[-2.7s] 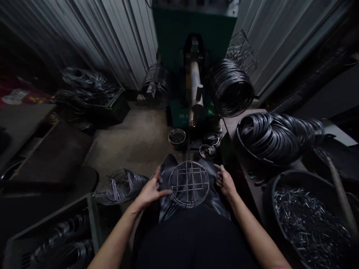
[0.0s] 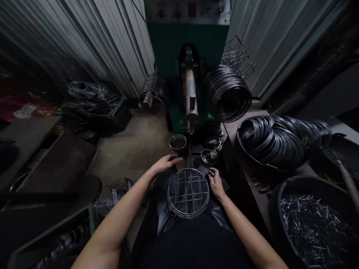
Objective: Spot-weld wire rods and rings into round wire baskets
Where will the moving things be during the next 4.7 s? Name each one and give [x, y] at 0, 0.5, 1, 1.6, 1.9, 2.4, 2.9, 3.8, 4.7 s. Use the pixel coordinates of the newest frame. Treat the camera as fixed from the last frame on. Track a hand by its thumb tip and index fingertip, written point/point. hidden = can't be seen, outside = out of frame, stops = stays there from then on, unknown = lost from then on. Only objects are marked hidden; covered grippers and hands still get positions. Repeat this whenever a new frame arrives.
round wire basket: [188, 194] [188, 191] [188, 192] [188, 191] [188, 191] [188, 194] [185, 171] [194, 158] [192, 155]
bunch of short wire rods: [211, 174] [214, 183] [216, 179] [218, 175] [219, 173] [226, 177] [230, 182] hidden hidden
left hand: [183, 159]/[180, 157] [169, 175]/[168, 181] [172, 188]/[170, 196] [173, 191]/[170, 199] [170, 164]/[171, 168] [189, 176]/[189, 174] [175, 184]/[175, 160] [189, 168]/[189, 151] [186, 160]/[186, 144]
right hand: [210, 173]/[210, 168] [206, 181]/[208, 185] [204, 179]/[208, 185] [205, 178]/[207, 183] [217, 172]/[218, 168] [226, 172]/[226, 170] [222, 177]/[221, 174] [196, 165]/[191, 165] [194, 161]/[189, 159]

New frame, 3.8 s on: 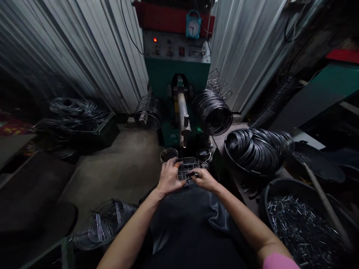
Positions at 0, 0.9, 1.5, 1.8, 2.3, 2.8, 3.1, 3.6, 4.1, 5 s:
round wire basket: [188, 170] [186, 167] [184, 159] [184, 155] [183, 153] [180, 152] [178, 152] [184, 170] [186, 169] [183, 156]
bunch of short wire rods: hidden hidden hidden hidden [205, 177] [217, 179] [214, 185] hidden hidden hidden
left hand: [183, 180]/[183, 163] [180, 172]/[179, 158] [180, 161]/[179, 148] [181, 156]/[179, 145] [180, 150]/[177, 141] unknown
right hand: [191, 177]/[185, 177] [188, 173]/[183, 171] [186, 161]/[183, 160] [186, 156]/[183, 155] [204, 175]/[203, 171] [217, 173]/[217, 173] [210, 181]/[209, 180] [194, 175]/[191, 170] [189, 176]/[185, 172] [187, 157]/[183, 155]

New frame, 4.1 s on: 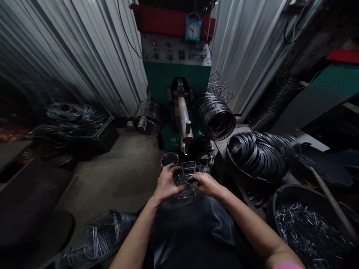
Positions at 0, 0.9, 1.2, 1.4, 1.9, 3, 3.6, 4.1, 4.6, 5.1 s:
round wire basket: [188, 178] [185, 163] [185, 160] [183, 158] hidden [186, 177] [187, 171] [186, 167] [188, 162] [185, 160]
bunch of short wire rods: hidden hidden hidden [205, 177] [214, 182] hidden hidden hidden hidden [218, 185]
left hand: [181, 185]/[180, 168] [180, 166]/[177, 153] [180, 162]/[177, 150] [179, 159]/[174, 147] unknown
right hand: [192, 185]/[187, 181] [189, 165]/[184, 162] [194, 162]/[197, 158] [200, 170]/[201, 169] [213, 174]/[212, 176] [190, 182]/[183, 181] [193, 180]/[185, 173] [192, 170]/[184, 167] [194, 161]/[194, 154] [213, 185]/[214, 183]

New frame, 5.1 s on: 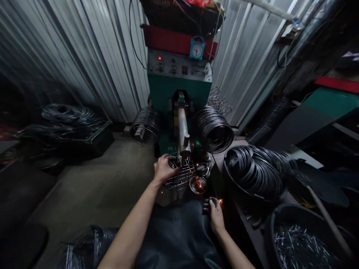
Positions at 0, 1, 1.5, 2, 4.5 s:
round wire basket: [180, 173] [175, 190] [182, 194] [182, 187] [175, 184]
left hand: [177, 169]/[175, 159] [169, 200]/[163, 176] [178, 201]/[176, 177] [176, 193]/[175, 170] unknown
right hand: [208, 202]/[209, 200] [186, 201]/[183, 198] [186, 197]/[180, 197] [186, 193]/[179, 192] [191, 200]/[188, 190]

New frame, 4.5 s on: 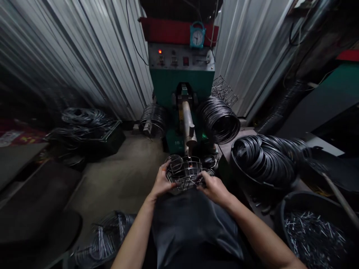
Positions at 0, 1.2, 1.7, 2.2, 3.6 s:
round wire basket: [184, 173] [189, 170] [189, 163] [188, 162] [186, 165]
right hand: [200, 187]/[197, 178] [193, 175]/[188, 171] [203, 177]/[202, 176] [217, 187]/[219, 186] [212, 196]/[210, 197]

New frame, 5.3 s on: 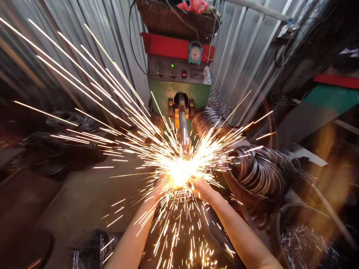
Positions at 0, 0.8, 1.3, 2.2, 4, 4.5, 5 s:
round wire basket: [181, 185] [184, 181] [184, 183] [185, 187] [182, 172] [184, 182] [180, 182]
left hand: [181, 183]/[180, 164] [181, 185]/[179, 163] [181, 185]/[180, 164] [180, 190]/[180, 168] [181, 172]/[175, 156] [183, 183]/[180, 164] [182, 162]/[177, 167]
right hand: [190, 187]/[183, 185] [186, 180]/[181, 179] [189, 181]/[182, 179] [193, 194]/[181, 187] [210, 209]/[204, 206] [207, 217]/[203, 219] [189, 162]/[189, 165]

